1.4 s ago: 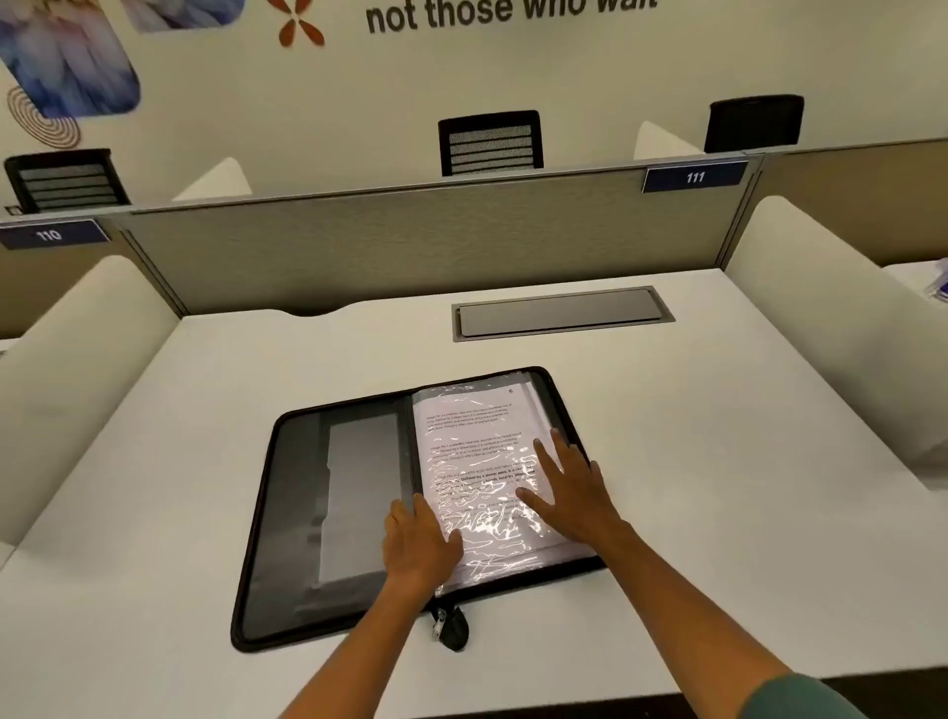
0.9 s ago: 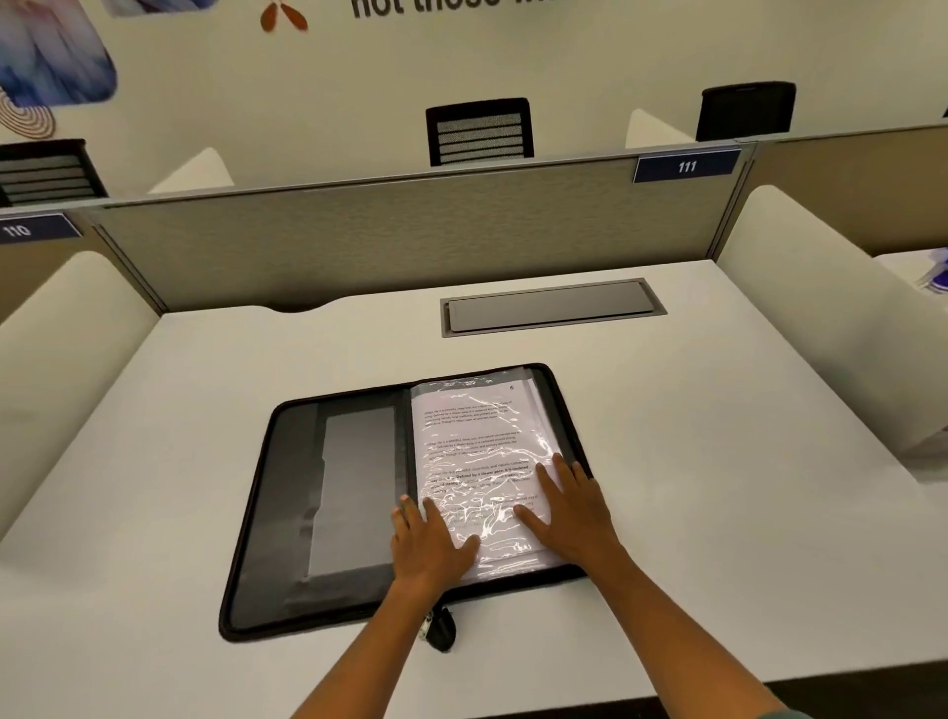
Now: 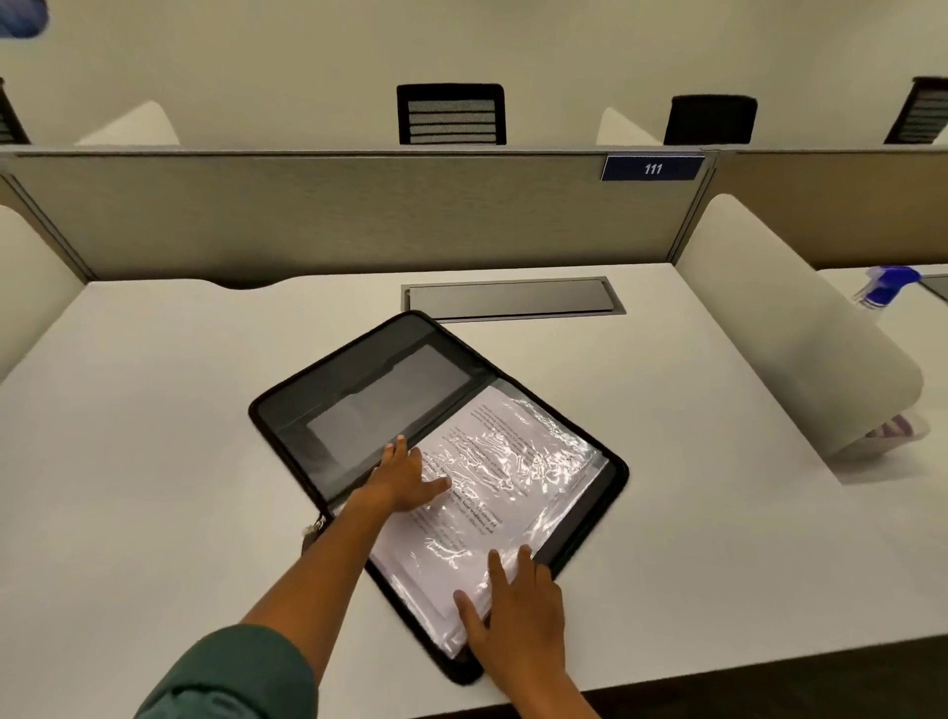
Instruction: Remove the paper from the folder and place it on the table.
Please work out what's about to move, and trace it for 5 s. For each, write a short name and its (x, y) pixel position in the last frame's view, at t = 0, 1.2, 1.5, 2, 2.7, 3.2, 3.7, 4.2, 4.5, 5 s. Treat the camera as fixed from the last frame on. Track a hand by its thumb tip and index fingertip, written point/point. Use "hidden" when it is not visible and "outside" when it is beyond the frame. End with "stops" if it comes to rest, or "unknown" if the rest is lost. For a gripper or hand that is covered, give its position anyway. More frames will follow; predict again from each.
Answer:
black zip folder with plastic sleeves: (430, 467) (433, 465) (431, 468) (431, 468) (431, 468) (431, 468) (431, 468) (431, 468) (435, 465) (454, 471)
printed paper sheet: (481, 504) (481, 504) (481, 504) (419, 511) (433, 511) (448, 506) (513, 511) (669, 505) (718, 447) (716, 449)
left hand: (449, 480)/(415, 443) (481, 556)/(462, 468) (518, 586)/(497, 495) (493, 525)/(482, 513) (510, 580)/(486, 508) (478, 574)/(477, 515) (465, 576)/(470, 524) (467, 565)/(471, 544) (469, 539)/(474, 533) (437, 429)/(439, 430)
right hand: (464, 583)/(491, 599) (507, 520)/(510, 487) (548, 514)/(551, 485) (543, 538)/(536, 529) (531, 546)/(533, 522) (553, 553)/(557, 545) (660, 569)/(651, 555) (783, 553)/(785, 540) (757, 535)/(749, 524) (677, 511)/(693, 504)

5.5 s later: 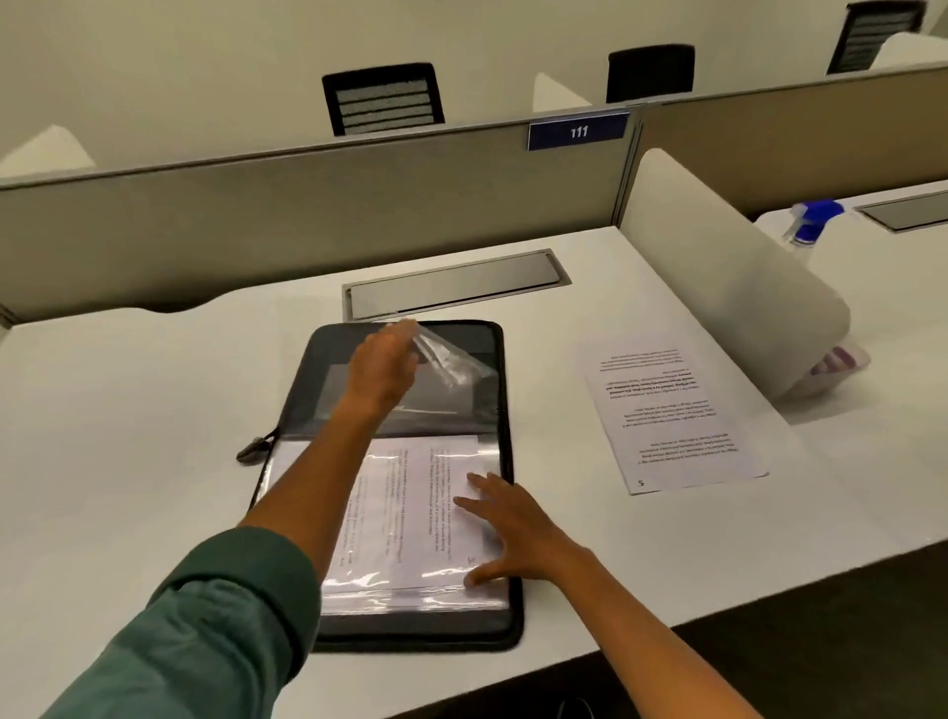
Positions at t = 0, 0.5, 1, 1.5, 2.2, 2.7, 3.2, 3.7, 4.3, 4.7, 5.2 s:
black zip folder with plastic sleeves: (393, 467) (382, 469) (368, 472) (364, 474) (386, 473) (388, 476) (385, 478) (386, 474) (382, 465) (382, 458) (383, 454)
printed paper sheet: (388, 516) (388, 516) (348, 477) (370, 470) (373, 454) (376, 461) (410, 424) (472, 394) (652, 322) (689, 357) (668, 401)
left hand: (412, 355)/(416, 330) (404, 438)/(407, 405) (419, 470)/(414, 416) (414, 436)/(417, 414) (417, 413)/(420, 405) (418, 419)/(418, 417) (416, 392)/(418, 390) (437, 375)/(438, 372) (429, 331)/(429, 339) (428, 324)/(434, 350) (423, 345)/(433, 350)
right hand: (463, 577)/(457, 492) (463, 520)/(458, 498) (456, 420)/(454, 410) (488, 431)/(494, 424) (455, 431)/(449, 419) (459, 445)/(452, 437) (508, 397)/(504, 397) (590, 366)/(586, 360) (776, 326)/(775, 324) (716, 400)/(712, 398) (672, 479)/(664, 469)

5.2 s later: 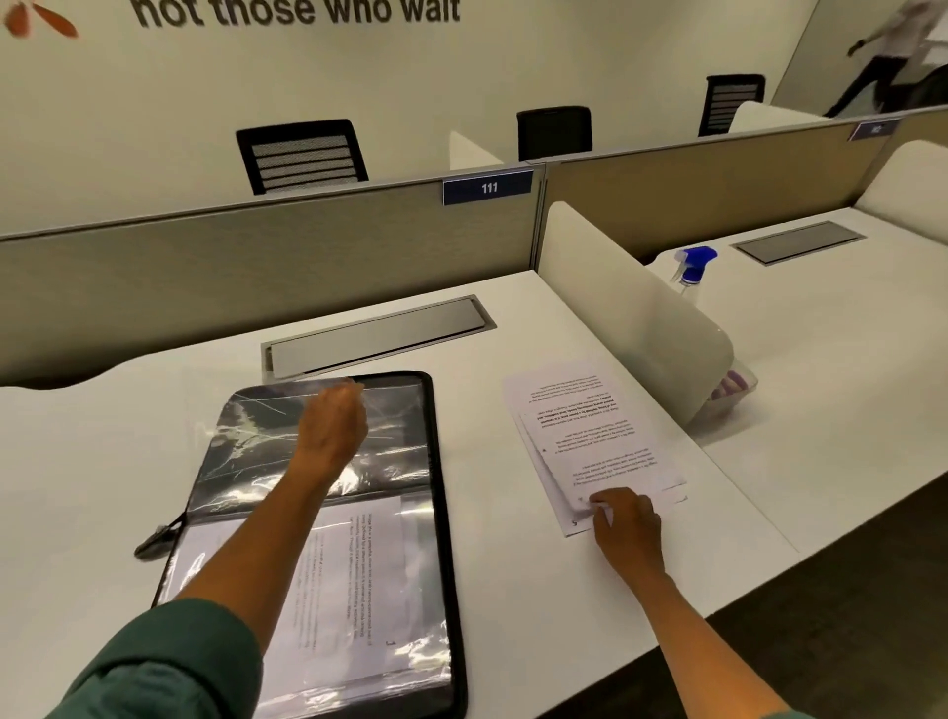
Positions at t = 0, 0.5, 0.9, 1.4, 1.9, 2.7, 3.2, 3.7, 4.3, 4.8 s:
black zip folder with plastic sleeves: (308, 526) (310, 540) (310, 540) (310, 540) (310, 540) (304, 555) (303, 553) (303, 551) (301, 555) (310, 539)
printed paper sheet: (592, 434) (572, 452) stops
printed paper sheet: (318, 590) (318, 590) (318, 590) (318, 590) (287, 590) (268, 586) (277, 552) (282, 505) (363, 445) (526, 412)
left hand: (346, 405)/(357, 409) (392, 479)/(367, 426) (367, 547)/(341, 486) (372, 640)/(335, 566) (342, 581)/(332, 579) (329, 602)/(329, 496) (301, 529)/(290, 534) (316, 460)/(316, 454) (314, 423)/(314, 415) (307, 392)/(308, 395)
right hand: (603, 512)/(595, 503) (528, 503)/(548, 457) (432, 519)/(451, 462) (359, 556)/(377, 494) (444, 516)/(441, 507) (364, 487)/(357, 462) (375, 504)/(373, 493) (365, 471)/(363, 462) (479, 406)/(474, 402) (625, 398)/(620, 402)

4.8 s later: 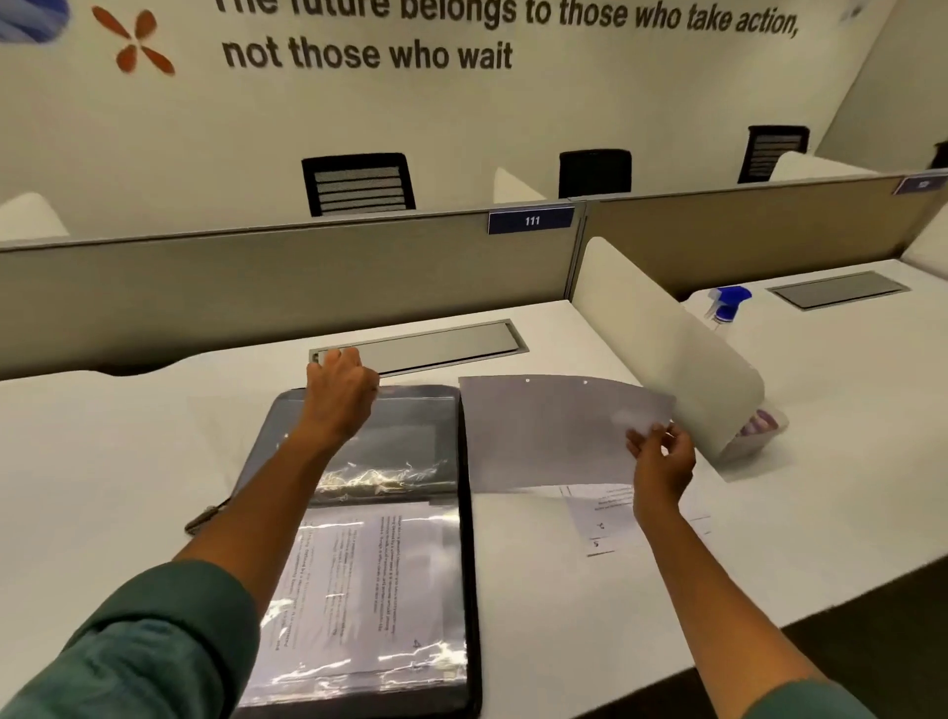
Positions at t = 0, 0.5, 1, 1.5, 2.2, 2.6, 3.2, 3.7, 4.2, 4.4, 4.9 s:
printed paper sheet: (560, 431) (599, 426) (592, 470) (580, 491) (608, 461) stops
printed paper sheet: (341, 590) (341, 590) (341, 590) (341, 590) (341, 590) (341, 590) (341, 590) (341, 590) (341, 590) (341, 590) (327, 570)
left hand: (360, 394)/(361, 396) (407, 451)/(395, 395) (421, 497)/(407, 454) (436, 509)/(422, 467) (382, 564)/(366, 503) (373, 660)/(374, 537) (376, 639)/(383, 554) (378, 609)/(384, 560) (372, 601)/(370, 535) (374, 635)/(373, 531) (373, 591)/(374, 545)
right hand: (657, 426)/(653, 429) (678, 431)/(677, 429) (594, 552)/(602, 525) (606, 554)/(612, 535) (579, 519)/(604, 502) (479, 528)/(492, 498) (439, 560)/(451, 526) (425, 646)/(431, 567) (423, 566)/(427, 550) (422, 659)/(407, 568) (438, 559)/(431, 547)

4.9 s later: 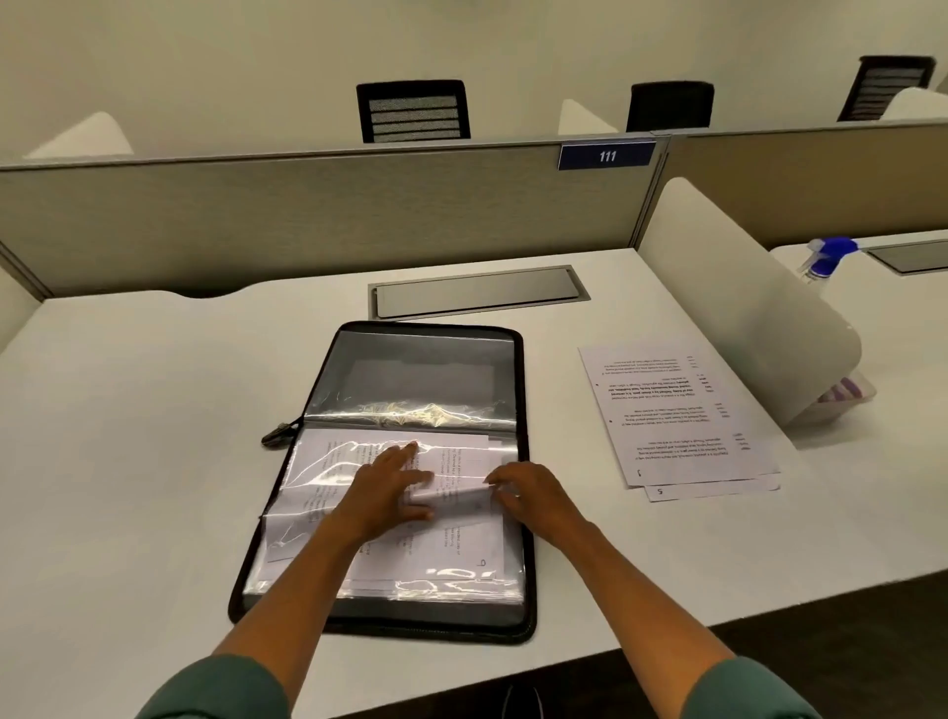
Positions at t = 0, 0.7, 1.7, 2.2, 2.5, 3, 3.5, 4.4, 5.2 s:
printed paper sheet: (393, 489) (388, 405) (412, 396) (408, 396) (435, 386) (549, 371) (656, 337) (642, 401) (642, 401)
left hand: (433, 513)/(432, 472) (424, 415)/(440, 379) (446, 371)/(432, 372) (443, 372)/(438, 368) (437, 359)/(434, 356) (416, 340)/(414, 335) (449, 390)/(443, 337) (474, 478)/(448, 422) (428, 570)/(413, 485)
right hand: (496, 490)/(488, 479) (504, 391)/(511, 383) (518, 412)/(506, 402) (486, 406)/(486, 403) (530, 378)/(527, 379) (667, 361)/(662, 360) (750, 371)/(746, 375) (610, 469)/(632, 441) (443, 507)/(454, 457)

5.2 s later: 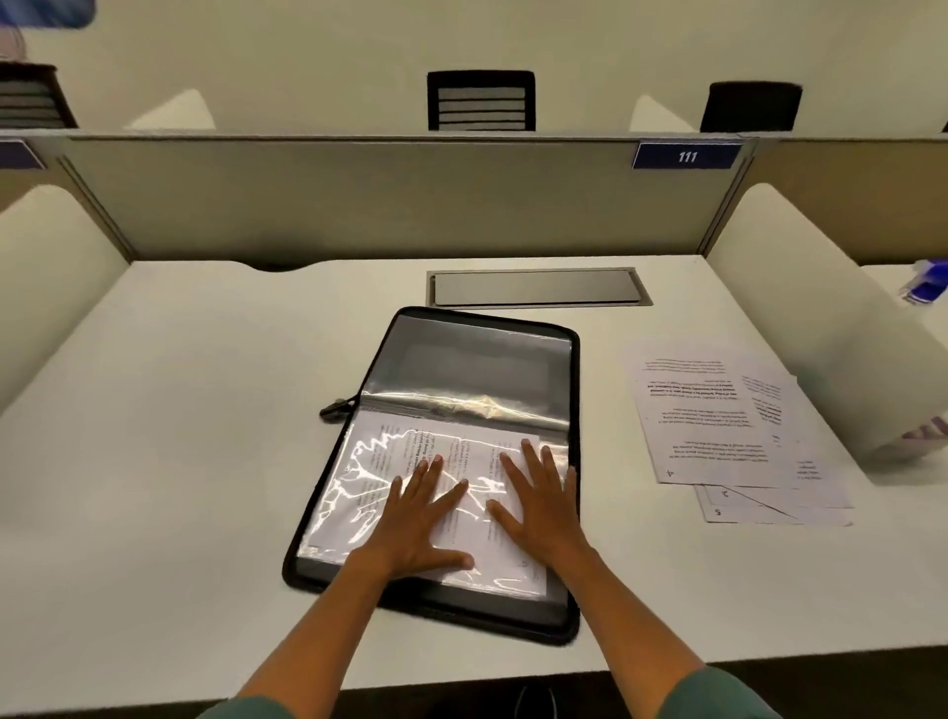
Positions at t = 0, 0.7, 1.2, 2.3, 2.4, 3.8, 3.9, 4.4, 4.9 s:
black zip folder with plastic sleeves: (453, 452) (453, 452) (452, 452) (470, 456) (472, 453) (487, 439) (484, 441) (471, 437) (457, 438)
printed paper sheet: (432, 501) (432, 501) (433, 480) (460, 385) (462, 383) (463, 371) (466, 373) (571, 368) (700, 339)
left hand: (474, 559)/(463, 474) (468, 510)/(465, 491) (474, 502)/(468, 471) (530, 360)/(518, 363) (529, 358)/(520, 357) (528, 346)/(527, 338) (518, 345)/(522, 329) (485, 362)/(495, 279) (530, 424)/(520, 373)
right hand: (492, 499)/(505, 451) (512, 509)/(527, 463) (523, 510)/(524, 504) (583, 400)/(572, 390) (588, 390)/(582, 380) (547, 377)/(545, 376) (556, 371)/(553, 372) (680, 362)/(675, 362) (823, 352)/(818, 353)

